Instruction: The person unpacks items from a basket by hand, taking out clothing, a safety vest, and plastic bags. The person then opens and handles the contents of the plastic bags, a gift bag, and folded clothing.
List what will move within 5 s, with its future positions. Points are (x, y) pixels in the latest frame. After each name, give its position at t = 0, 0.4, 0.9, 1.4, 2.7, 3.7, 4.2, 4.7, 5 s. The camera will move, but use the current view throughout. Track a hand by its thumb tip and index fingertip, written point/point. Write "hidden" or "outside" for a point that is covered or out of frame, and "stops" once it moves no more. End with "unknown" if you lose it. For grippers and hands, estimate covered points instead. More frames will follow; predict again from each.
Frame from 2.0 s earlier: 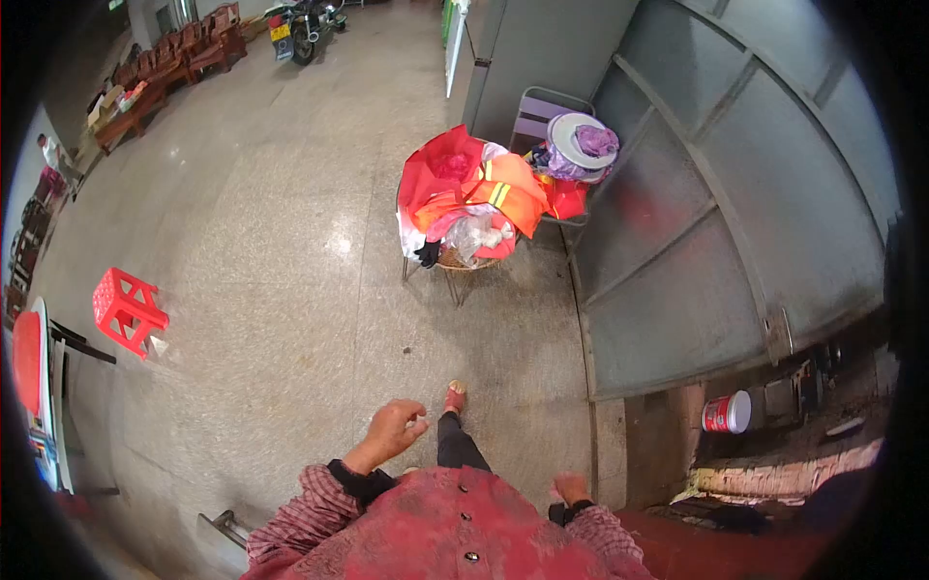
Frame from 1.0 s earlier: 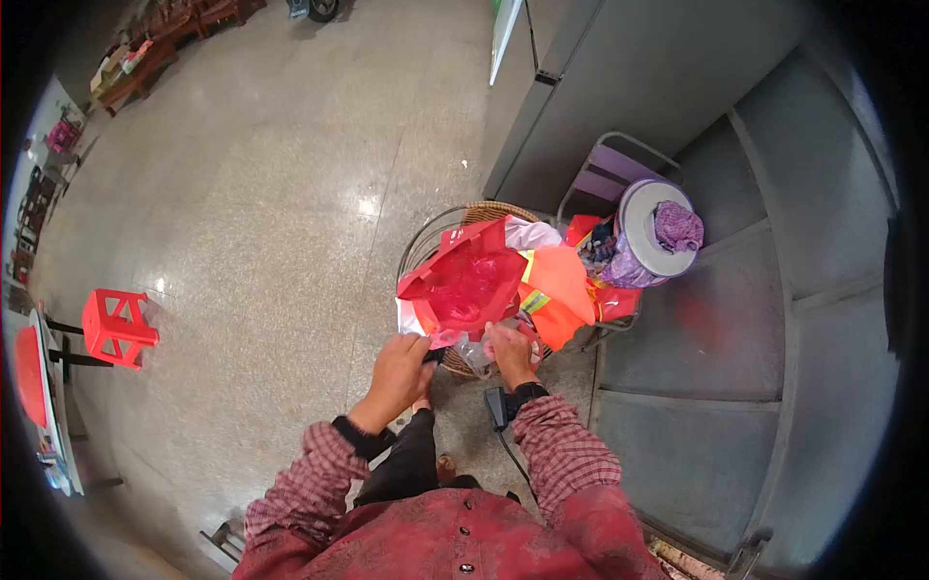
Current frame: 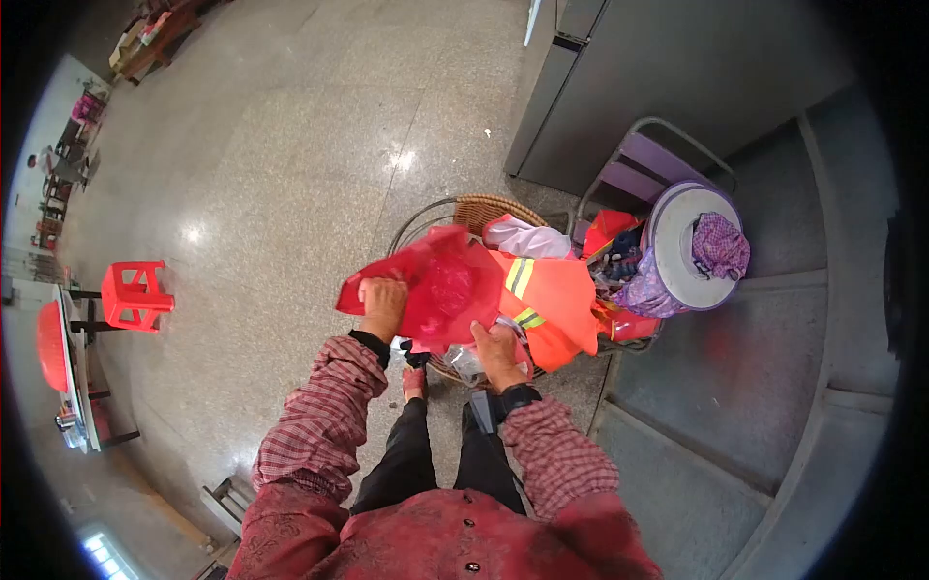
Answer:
red fabric gift bag: (436, 287) (461, 334) (453, 322) (490, 313) (457, 343) (459, 377) (465, 380) (407, 341) (406, 313)
left hand: (399, 286)/(396, 275) (400, 317)/(393, 309) (508, 353)/(511, 340) (492, 328)/(494, 321) (488, 332)/(479, 323) (485, 332)/(478, 324) (483, 334)/(476, 326) (441, 369)/(439, 354) (354, 343)/(376, 326)
right hand: (479, 325)/(482, 332) (540, 357)/(535, 368) (536, 341)/(534, 366) (540, 319)/(527, 330) (525, 345)/(524, 369) (510, 410)/(510, 413) (518, 413)/(513, 408) (510, 376)/(505, 375) (497, 336)/(493, 336)

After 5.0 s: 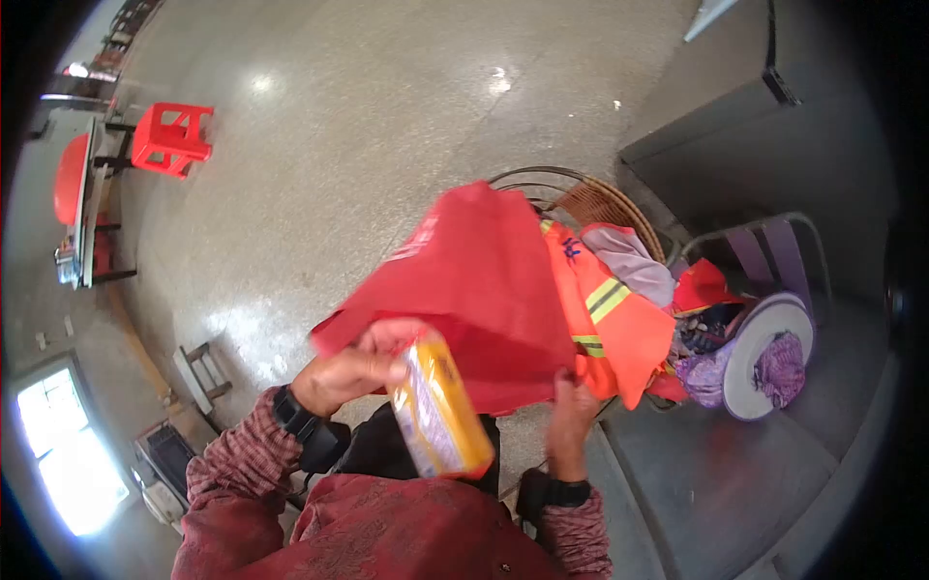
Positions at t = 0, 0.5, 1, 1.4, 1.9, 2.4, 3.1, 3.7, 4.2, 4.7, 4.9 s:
red fabric gift bag: (472, 290) (545, 373) (568, 408) (550, 429) (533, 431) (513, 401) (502, 421) (536, 401) (519, 417) stops
yellow wrapped packet: (438, 406) (398, 241) (438, 316) (497, 287) (515, 312) (561, 531) (540, 518) (527, 474) (459, 243) (457, 258) (463, 256)
orange safety vest: (607, 316) (607, 316) (607, 316) (569, 280) (587, 291) (601, 415) (590, 404) (605, 420) (589, 421) stops
left hand: (408, 369)/(444, 342) (351, 235)/(362, 216) (438, 308)/(442, 273) (490, 271)/(485, 244) (512, 297)/(519, 283) (573, 528)/(598, 511) (551, 509)/(570, 498) (536, 459)/(571, 432) (456, 242)/(452, 236) (467, 284)/(456, 263) (516, 278)/(506, 255)
right hand: (567, 372)/(560, 368) (615, 435)/(612, 429) (623, 464)/(624, 457) (602, 483)/(603, 476) (579, 485)/(579, 479) (588, 488)/(592, 475) (599, 474)/(592, 454) (630, 485)/(628, 475) (604, 486)/(598, 477) (590, 485)/(587, 479) (592, 485)/(586, 479)

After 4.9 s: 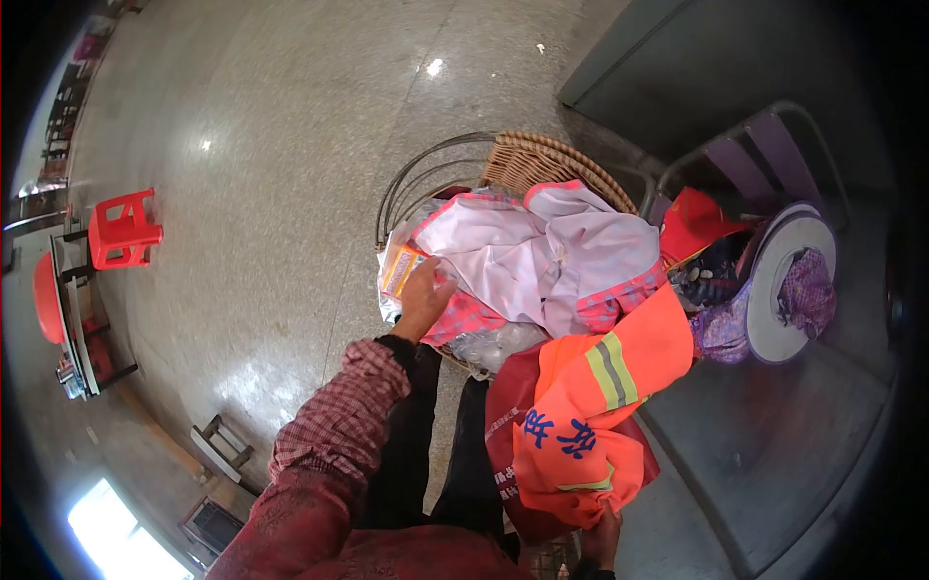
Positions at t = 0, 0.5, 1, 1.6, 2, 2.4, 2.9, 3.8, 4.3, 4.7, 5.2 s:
red fabric gift bag: (508, 432) (517, 453) (523, 482) outside outside outside outside outside (738, 550) (627, 503) (610, 455)
orange safety vest: (595, 413) (601, 416) (609, 441) (655, 492) (707, 507) (729, 514) (700, 543) hidden hidden hidden hidden
pink plaid garment with pale lining: (530, 261) (530, 262) (441, 266) (36, 322) (37, 357) hidden (433, 511) (102, 435) hidden hidden hidden
left hand: (459, 281)/(441, 258) (604, 323)/(590, 267) (283, 369)/(332, 259) unknown
right hand: (611, 495)/(603, 488) (586, 517)/(591, 507) (601, 536)/(594, 525) (696, 560)/(692, 542) (743, 566)/(746, 534) (780, 545)/(780, 523) (769, 528)/(759, 514) unknown

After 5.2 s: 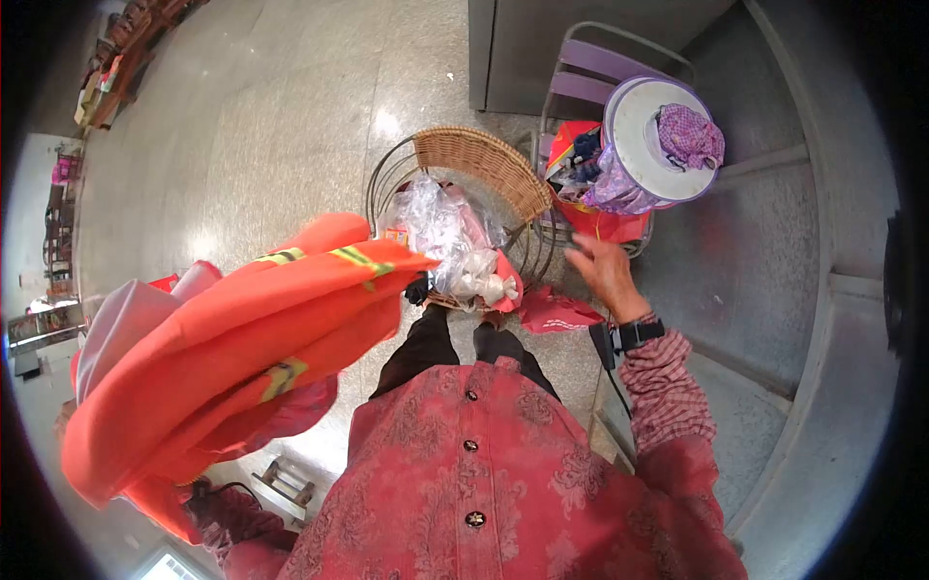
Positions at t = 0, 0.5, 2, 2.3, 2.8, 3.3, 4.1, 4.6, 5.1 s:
orange safety vest: (232, 362) (251, 421) (458, 243) (334, 272) (291, 330) (323, 356) (364, 388) (392, 379) (432, 364)
pink plaid garment with pale lining: (142, 312) (201, 315) (411, 344) (368, 365) (204, 361) (263, 406) (134, 386) (283, 142) (339, 225)
left hand: (314, 483)/(311, 415) (275, 476)/(266, 391) (454, 263)/(449, 227) (256, 215)/(278, 185) (253, 289)/(284, 250) (237, 342)/(246, 293) unknown
right hand: (576, 251)/(583, 233) (296, 401)/(301, 382) (537, 242)/(513, 215) (526, 372)/(509, 337) (363, 296)/(336, 171) (397, 200)/(359, 174) (398, 331)/(350, 206) (447, 321)/(398, 182) (520, 258)/(508, 237)

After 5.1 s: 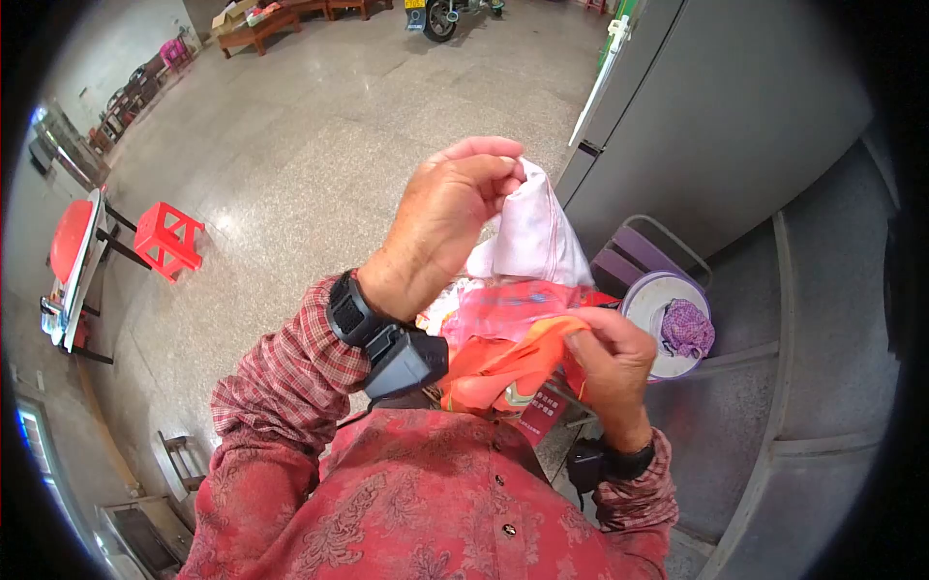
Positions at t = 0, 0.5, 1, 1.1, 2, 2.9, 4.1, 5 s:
orange safety vest: (505, 368) (538, 348) (536, 335) (536, 332) (607, 306) (364, 231) (510, 285) (513, 285)
pink plaid garment with pale lining: (523, 268) (484, 318) (527, 290) (536, 284) (623, 225) (430, 281) hidden hidden
small knotted clear plastic bag: hidden hidden hidden hidden hidden (487, 329) (464, 394) (482, 423)
left hand: (511, 157)/(523, 146) (553, 376)/(574, 320) (547, 290)/(565, 293) (546, 261)/(572, 266) (538, 265)/(550, 191) (340, 199)/(355, 191) (545, 278)/(547, 268) (544, 277)/(549, 254)
right hand: (580, 325)/(577, 314) (575, 280)/(565, 266) (614, 300)/(608, 279) (616, 305)/(614, 280) (735, 246)/(713, 213) (592, 289)/(596, 282) (481, 402)/(479, 409) (503, 437)/(496, 432)

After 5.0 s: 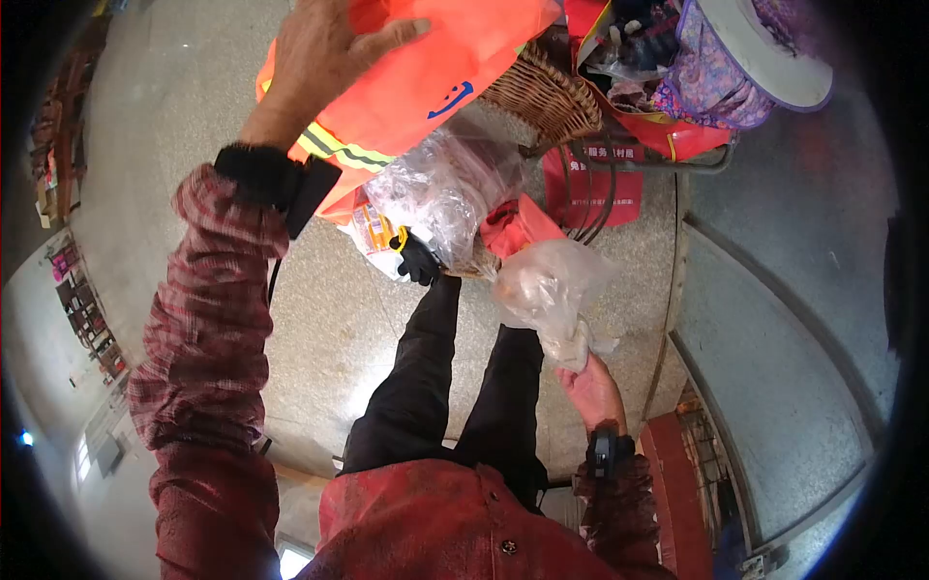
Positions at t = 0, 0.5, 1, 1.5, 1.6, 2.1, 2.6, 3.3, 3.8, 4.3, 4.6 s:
orange safety vest: (406, 80) (371, 104) stops
small knotted clear plastic bag: (552, 293) (545, 338) (535, 315) (537, 310) (535, 310) (528, 313) (526, 309) (510, 324) (513, 332) (509, 325) (505, 336)
left hand: (424, 26)/outside (491, 284)/(503, 288) (488, 300)/(510, 288) (508, 310)/(517, 299) (508, 306)/(517, 300) (498, 297)/(514, 300) (489, 296)/(505, 293) (484, 292)/(499, 285) (491, 311)/(498, 306) (485, 310)/(500, 298) (486, 328)/(501, 307)
right hand: (592, 344)/(577, 334) (578, 402)/(558, 384) (597, 357)/(579, 346) (592, 343)/(574, 336) (591, 340)/(573, 335) (588, 349)/(567, 342) (585, 351)/(566, 344) (554, 374)/(547, 380) (553, 376)/(547, 372) (584, 345)/(603, 316) (542, 344)/(552, 317)

